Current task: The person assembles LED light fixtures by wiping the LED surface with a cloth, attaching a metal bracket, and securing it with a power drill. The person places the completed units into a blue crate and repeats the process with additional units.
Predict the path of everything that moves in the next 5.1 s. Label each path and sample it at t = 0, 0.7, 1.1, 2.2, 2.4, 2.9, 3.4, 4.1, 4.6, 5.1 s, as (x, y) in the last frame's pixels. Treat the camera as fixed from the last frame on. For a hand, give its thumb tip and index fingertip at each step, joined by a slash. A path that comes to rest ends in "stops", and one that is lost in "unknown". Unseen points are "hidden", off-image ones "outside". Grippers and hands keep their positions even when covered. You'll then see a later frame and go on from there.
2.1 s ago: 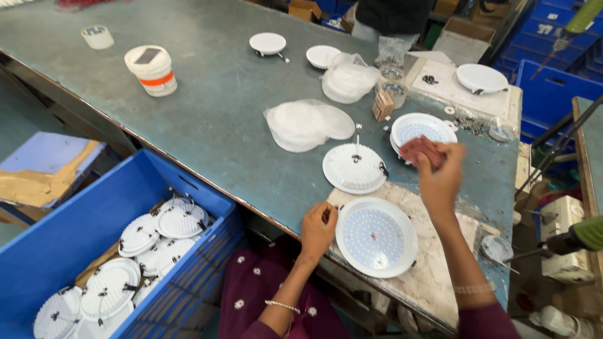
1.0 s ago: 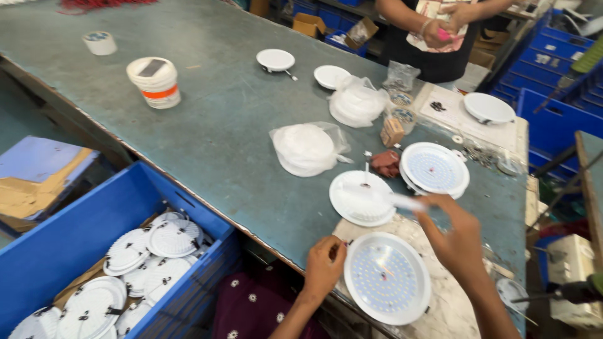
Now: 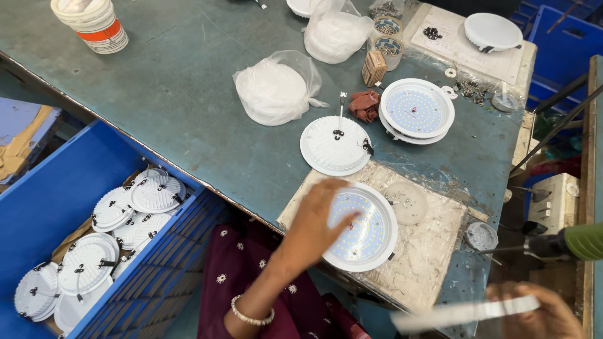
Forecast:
round white LED light housing: (359, 226) (360, 230) (374, 243) (374, 226) (372, 224) (375, 257) (390, 297) (381, 255) stops
round white diffuser cover: (465, 314) (407, 292) (374, 284) (377, 240) (375, 239) (377, 274) (392, 313) (383, 266) (375, 272) (375, 267)
left hand: (355, 216)/(344, 190) (346, 213)/(335, 213) (366, 255)/(362, 238) (374, 257)/(383, 218) (373, 255)/(381, 214) (370, 281)/(389, 260) (374, 313)/(383, 291) (374, 273)/(396, 240) (365, 272)/(375, 227) (376, 272)/(378, 219)
right hand: (504, 300)/(500, 281) (460, 322)/(454, 316) (412, 309)/(404, 301) (373, 248)/(396, 237) (371, 248)/(397, 235) (379, 266)/(420, 265) (391, 289)/(395, 274) (395, 281)/(411, 247) (381, 270)/(388, 244) (398, 224)/(395, 247)

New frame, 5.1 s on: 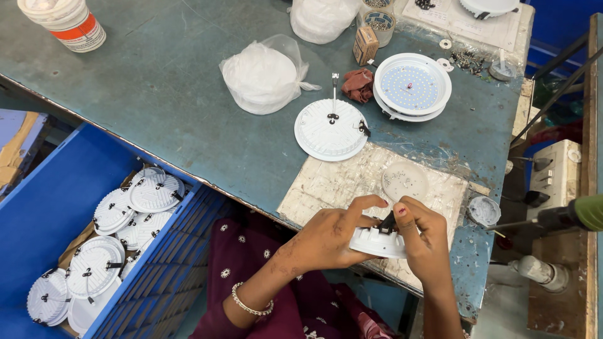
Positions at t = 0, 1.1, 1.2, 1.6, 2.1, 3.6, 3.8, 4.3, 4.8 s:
round white diffuser cover: (379, 251) (377, 263) (377, 264) (375, 262) (372, 254) (372, 245) (375, 244) (379, 245) (373, 244)
small metal screw: hidden (430, 185) (425, 186) (425, 186) (385, 252) hidden hidden hidden hidden
left hand: (380, 257)/(379, 203) (365, 269)/(385, 246) (365, 269)/(385, 247) (364, 268)/(384, 247) (373, 262)/(393, 236) (379, 250)/(394, 223) (375, 253)/(399, 223) (380, 253)/(406, 226) (368, 252)/(385, 229)
right hand: (399, 207)/(398, 230) (418, 178)/(417, 174) (413, 183)/(414, 180) (406, 182)/(409, 178) (393, 257)/(388, 250) (398, 244)/(390, 243) (396, 245)/(389, 242) (398, 244)/(403, 241) (597, 219)/(594, 219)

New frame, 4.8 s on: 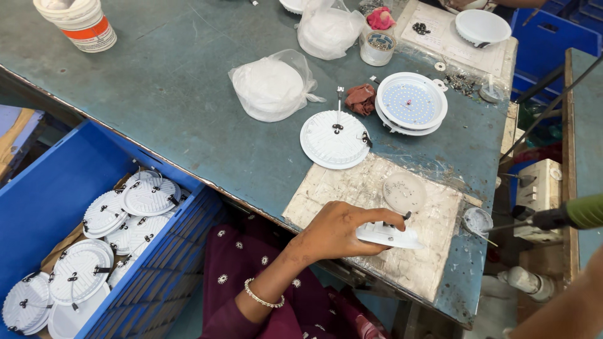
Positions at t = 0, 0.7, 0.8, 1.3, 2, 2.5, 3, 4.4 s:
round white LED light housing: (386, 234) (384, 243) (384, 243) (375, 251) (371, 251) (376, 252) (377, 248) (364, 224)
round white diffuser cover: (387, 243) (384, 254) (384, 253) (377, 268) (374, 267) (379, 267) (380, 261) (368, 235)
green and black electric screwdriver: (571, 215) (525, 294) (513, 295) (481, 292) (465, 282) (474, 283) (479, 285) (526, 258)
left hand: (382, 250)/(399, 228) (384, 260)/(402, 239) (384, 260)/(403, 239) (375, 275)/(394, 258) (373, 275)/(395, 257) (378, 274)/(398, 255) (379, 268)/(398, 245) (362, 239)/(364, 200)
right hand: (586, 222)/(583, 222) outside/(597, 320) (600, 309)/(579, 315) (591, 265)/(576, 304) (569, 262)/(562, 301) (569, 288)/(556, 299) (569, 297)/(561, 300) (584, 218)/(567, 225)

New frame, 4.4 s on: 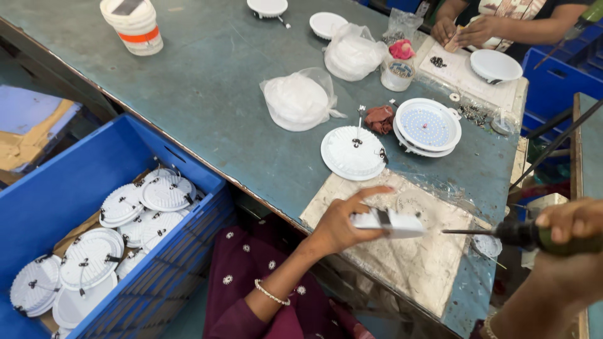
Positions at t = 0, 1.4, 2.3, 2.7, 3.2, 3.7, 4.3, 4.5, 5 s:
round white LED light housing: (386, 222) (393, 240) (386, 243) (390, 239) (392, 244) (387, 239) (382, 240) (381, 239) (383, 233)
round white diffuser cover: (390, 233) (393, 255) (384, 255) (391, 257) (392, 264) (389, 257) (382, 253) (380, 250) (383, 243)
green and black electric screwdriver: (541, 235) (557, 189) stops
small metal screw: hidden hidden hidden hidden (428, 205) (417, 229) (392, 250) hidden hidden
left hand: (384, 236)/(388, 200) (397, 255)/(405, 216) (385, 251)/(394, 228) (382, 258)/(395, 242) (392, 264)/(398, 252) (384, 259)/(394, 246) (388, 252)/(398, 237) (390, 250)/(398, 236) (390, 245)/(403, 226)
right hand: (591, 230)/(575, 237) (396, 264)/(404, 233) (397, 212)/(391, 235) (439, 203)/(435, 200) (415, 204)/(414, 196) (422, 228)/(419, 223) (395, 254)/(394, 254) (396, 254)/(393, 255) (396, 239)/(411, 245)

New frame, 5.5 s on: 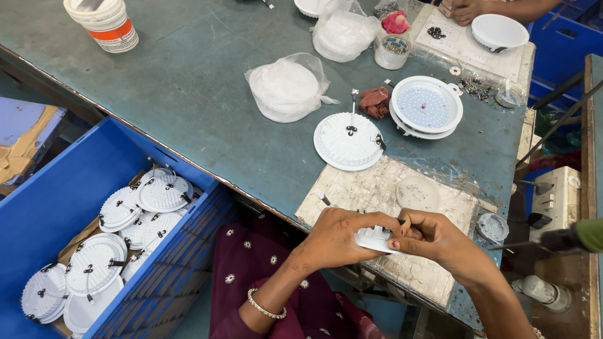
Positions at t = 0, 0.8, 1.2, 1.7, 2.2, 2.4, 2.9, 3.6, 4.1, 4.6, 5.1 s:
right hand: (393, 243)/(404, 243) (396, 256)/(384, 249) (394, 245)/(387, 241) (393, 248)/(387, 245) (403, 250)/(398, 244) (396, 252)/(396, 246) (396, 254)/(390, 251) (405, 256)/(393, 251) (412, 248)/(407, 240) (410, 249)/(404, 244) (395, 250)/(393, 248)

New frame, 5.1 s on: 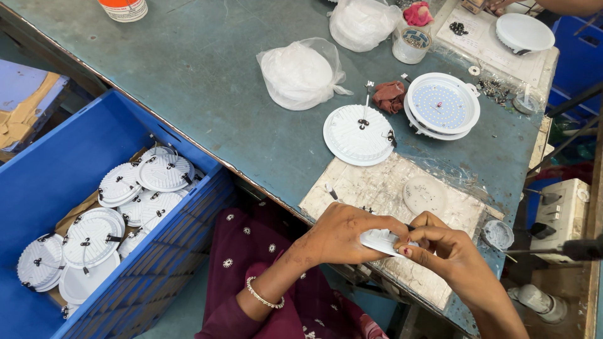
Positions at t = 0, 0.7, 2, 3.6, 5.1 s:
round white LED light housing: (382, 238) (380, 234) (385, 236) (394, 248) (389, 247)
round white diffuser cover: (383, 250) (381, 246) (385, 247) (396, 265) (390, 264)
green and black electric screwdriver: (586, 249) (586, 249) (586, 249) hidden (538, 283)
left hand: (395, 258)/(404, 235) (393, 253)/(401, 233) (397, 254)/(408, 232) (393, 269)/(408, 253) (389, 268)/(405, 255)
right hand: (404, 252)/(402, 250) (403, 248)/(402, 247) (403, 249)/(419, 254) unknown

